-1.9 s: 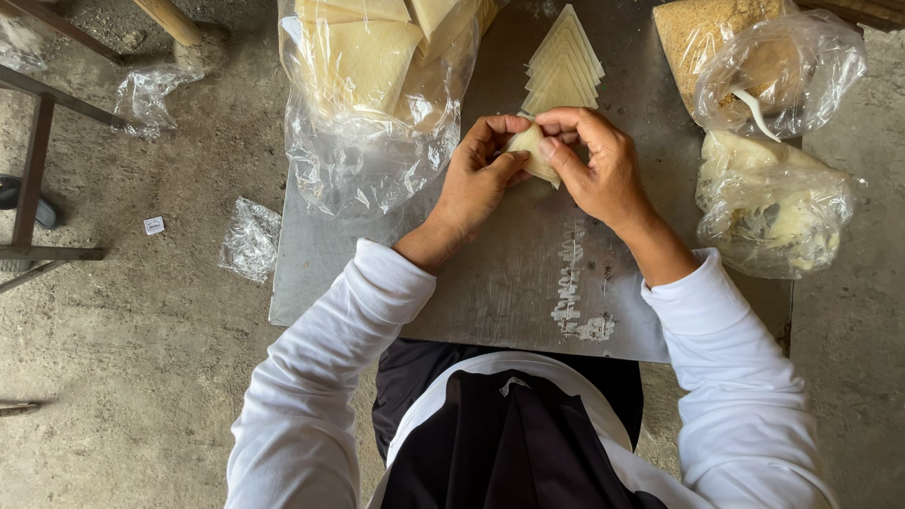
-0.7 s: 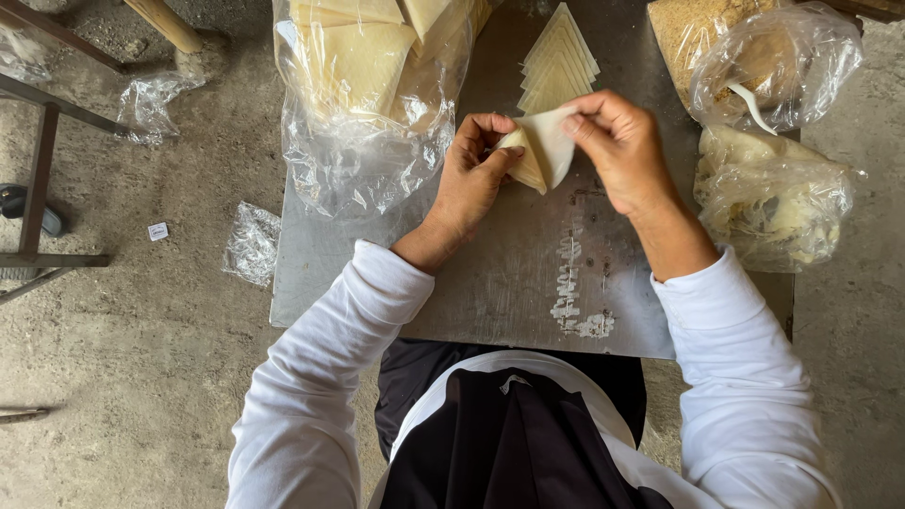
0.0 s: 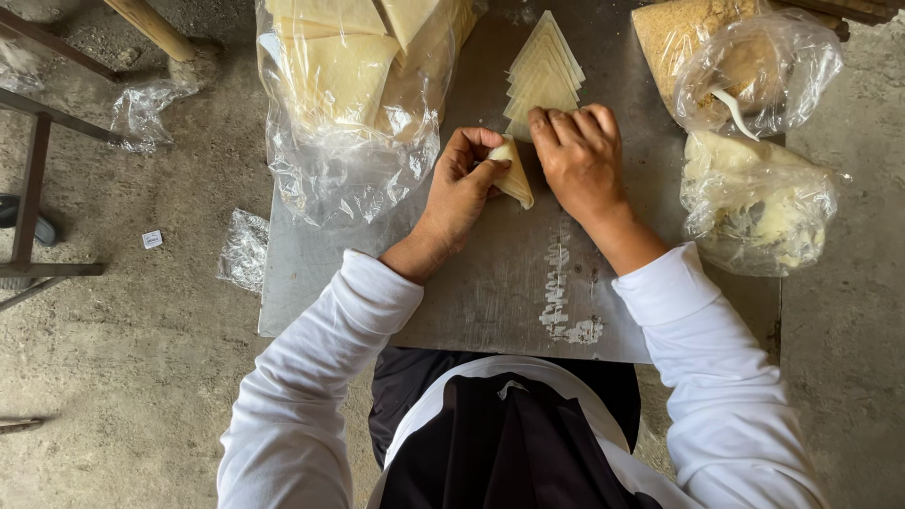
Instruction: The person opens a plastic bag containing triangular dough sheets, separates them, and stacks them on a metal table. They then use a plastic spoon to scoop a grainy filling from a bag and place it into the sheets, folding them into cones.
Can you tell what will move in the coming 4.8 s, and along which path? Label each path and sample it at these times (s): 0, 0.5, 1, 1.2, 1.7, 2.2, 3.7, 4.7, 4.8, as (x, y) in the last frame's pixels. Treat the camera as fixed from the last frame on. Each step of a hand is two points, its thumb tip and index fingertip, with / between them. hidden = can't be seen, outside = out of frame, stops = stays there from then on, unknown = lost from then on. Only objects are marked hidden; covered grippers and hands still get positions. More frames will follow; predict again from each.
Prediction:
small stack of triangular dough sheets: (512, 171) (509, 166) (512, 162) (511, 158) (513, 170) (520, 189) (519, 178) stops
triangular dough sheet: hidden hidden hidden hidden (532, 155) (594, 106) (540, 128) stops
left hand: (504, 162)/(498, 142) (499, 159)/(493, 139) (503, 153)/(496, 134) (506, 157)/(503, 132) (514, 165)/(507, 139) (517, 177)/(516, 158) (515, 176)/(509, 157) (518, 174)/(513, 148) (518, 175)/(512, 149)
right hand: (539, 123)/(536, 109) (522, 139)/(519, 119) (541, 130)/(539, 110) (526, 163)/(530, 140) (538, 160)/(534, 149) (599, 109)/(593, 104) (545, 150)/(538, 129) (541, 176)/(538, 157) (542, 172)/(538, 158)

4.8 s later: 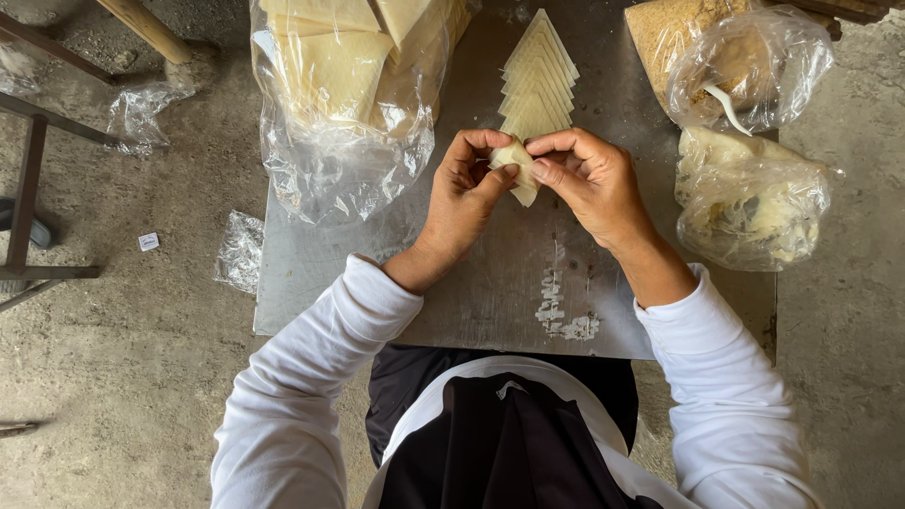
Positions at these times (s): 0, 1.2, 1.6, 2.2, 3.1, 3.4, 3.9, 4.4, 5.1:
small stack of triangular dough sheets: (515, 168) (505, 162) (500, 158) (506, 161) (501, 162) (499, 157) (494, 153) (493, 155) (514, 160)
triangular dough sheet: hidden hidden hidden hidden (604, 108) (531, 146) (533, 146) (533, 149) (527, 189)
left hand: (512, 168)/(505, 142) (494, 167)/(484, 144) (488, 162)/(476, 138) (499, 167)/(486, 143) (494, 163)/(483, 142) (490, 159)/(477, 138) (484, 154)/(471, 132) (485, 156)/(474, 134) (512, 170)/(503, 135)
right hand: (536, 165)/(532, 151) (534, 153)/(533, 140) (521, 175)/(519, 158) (545, 153)/(544, 135) (618, 107)/(616, 103) (543, 163)/(538, 148) (522, 181)/(521, 167) (522, 187)/(524, 188) (525, 173)/(530, 151)

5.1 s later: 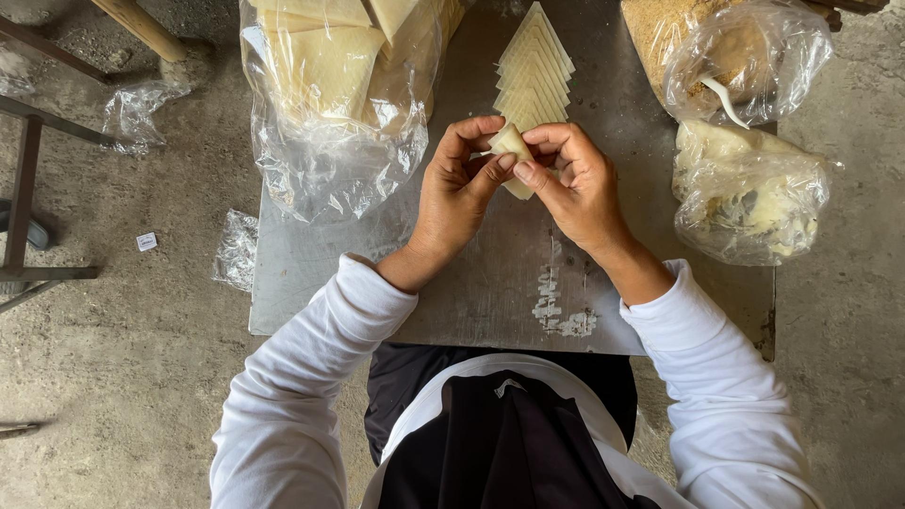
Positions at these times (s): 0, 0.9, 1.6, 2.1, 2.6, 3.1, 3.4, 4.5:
small stack of triangular dough sheets: (511, 151) (510, 165) (483, 143) (483, 142) (496, 154) (521, 157) (513, 165) (503, 148)
triangular dough sheet: hidden (536, 150) (532, 148) (533, 154) (537, 193) (537, 193) (537, 193) hidden
triangular dough sheet: hidden hidden hidden hidden hidden (543, 150) (563, 144) (541, 169)
left hand: (509, 161)/(499, 126) (506, 162)/(490, 133) (483, 145)/(463, 120) (482, 145)/(462, 119) (495, 157)/(481, 127) (521, 171)/(513, 127) (504, 157)/(496, 126) (491, 137)/(482, 115)
right hand: (522, 164)/(526, 142) (552, 137)/(544, 140) (524, 175)/(521, 163) (514, 195)/(511, 188) (557, 164)/(561, 147) (540, 168)/(538, 152) (583, 137)/(582, 131) (523, 213)/(518, 196)

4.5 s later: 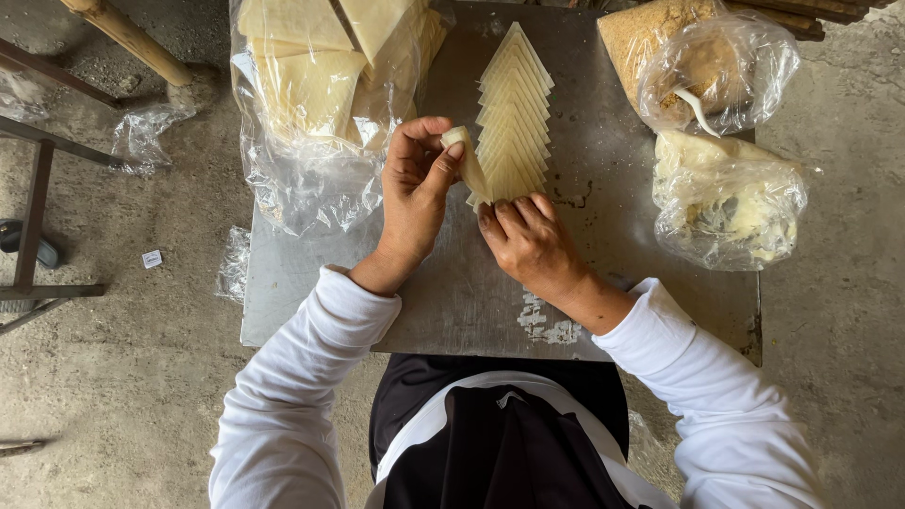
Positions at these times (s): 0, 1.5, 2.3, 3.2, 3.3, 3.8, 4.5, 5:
small stack of triangular dough sheets: (467, 160) (476, 164) (458, 153) (519, 204) (513, 199) (538, 157) (505, 205) (507, 204)
triangular dough sheet: (509, 180) (497, 204) hidden hidden hidden hidden hidden hidden
triangular dough sheet: hidden (545, 152) (494, 197) (488, 237) (488, 237) (488, 237) hidden hidden
left hand: (455, 150)/(446, 128) (464, 166)/(453, 141) (440, 149)/(426, 126) (495, 199)/(494, 176) (494, 197)/(492, 175) (472, 176)/(468, 155) (471, 186)/(464, 156) (487, 205)/(480, 150)
right hand: (493, 222)/(487, 206) (570, 147)/(567, 143) (493, 236)/(487, 216) (500, 219)/(507, 179) (510, 210)/(508, 185) (541, 187)/(540, 179) (489, 248)/(487, 238) (483, 256)/(483, 240)

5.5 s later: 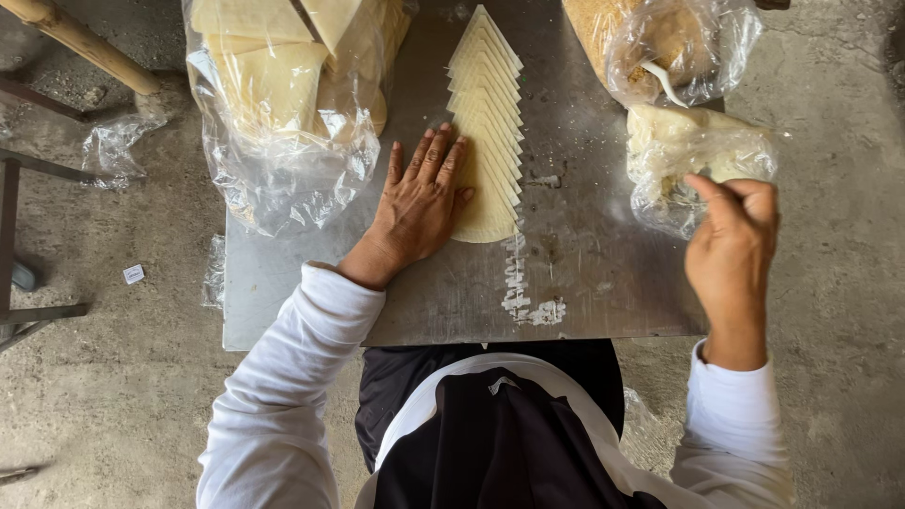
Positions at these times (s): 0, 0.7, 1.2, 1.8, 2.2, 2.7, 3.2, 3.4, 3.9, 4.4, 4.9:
left hand: (467, 189)/(458, 136) (470, 195)/(461, 143) (467, 196)/(456, 143) (461, 190)/(449, 136) (464, 190)/(454, 137) (461, 190)/(450, 139) (463, 193)/(446, 145) (461, 192)/(445, 148) (461, 194)/(446, 149) (460, 183)/(447, 136) (450, 134)/(452, 94)
right hand: (705, 210)/(687, 186) (719, 217)/(696, 192) (617, 218)/(595, 204) (513, 190)/(473, 169) (523, 168)/(488, 149) (516, 175)/(469, 168) (514, 152)/(470, 137) (518, 144)/(469, 130) (531, 127)/(487, 101) (509, 124)/(464, 102) (510, 119)/(476, 100)

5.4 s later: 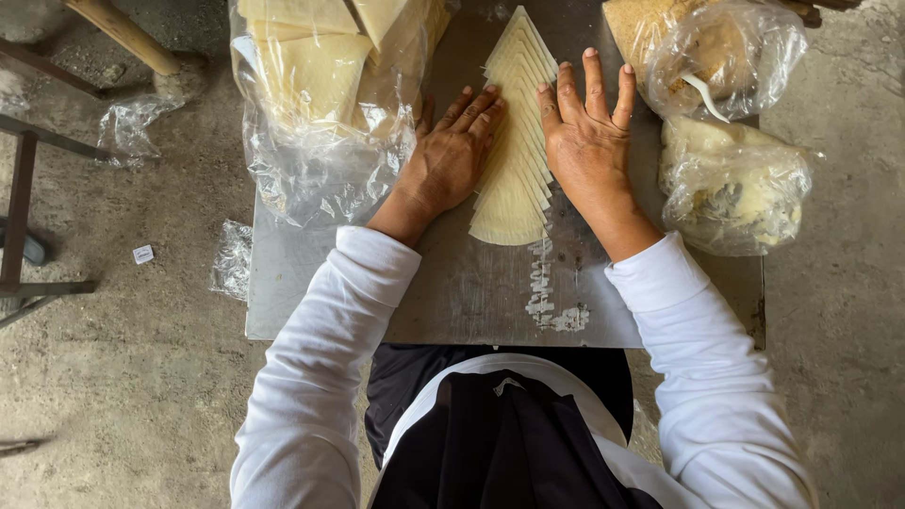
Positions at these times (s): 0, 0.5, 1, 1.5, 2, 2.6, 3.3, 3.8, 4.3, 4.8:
left hand: (490, 137)/(497, 99) (482, 139)/(491, 102) (489, 142)/(497, 105) (483, 141)/(493, 107) (479, 146)/(486, 109) (475, 140)/(480, 107) (474, 142)/(478, 109) (473, 137)/(479, 103) (484, 91)/(484, 64) (481, 87)/(477, 62)
right hand: (555, 117)/(545, 92) (750, 225)/(715, 208) (742, 226)/(722, 197) (767, 223)/(732, 217) (541, 141)/(505, 100) (532, 96)/(501, 73) (545, 113)/(493, 100) (540, 64)/(497, 51) (536, 34)/(507, 20) (520, 34)/(484, 5)

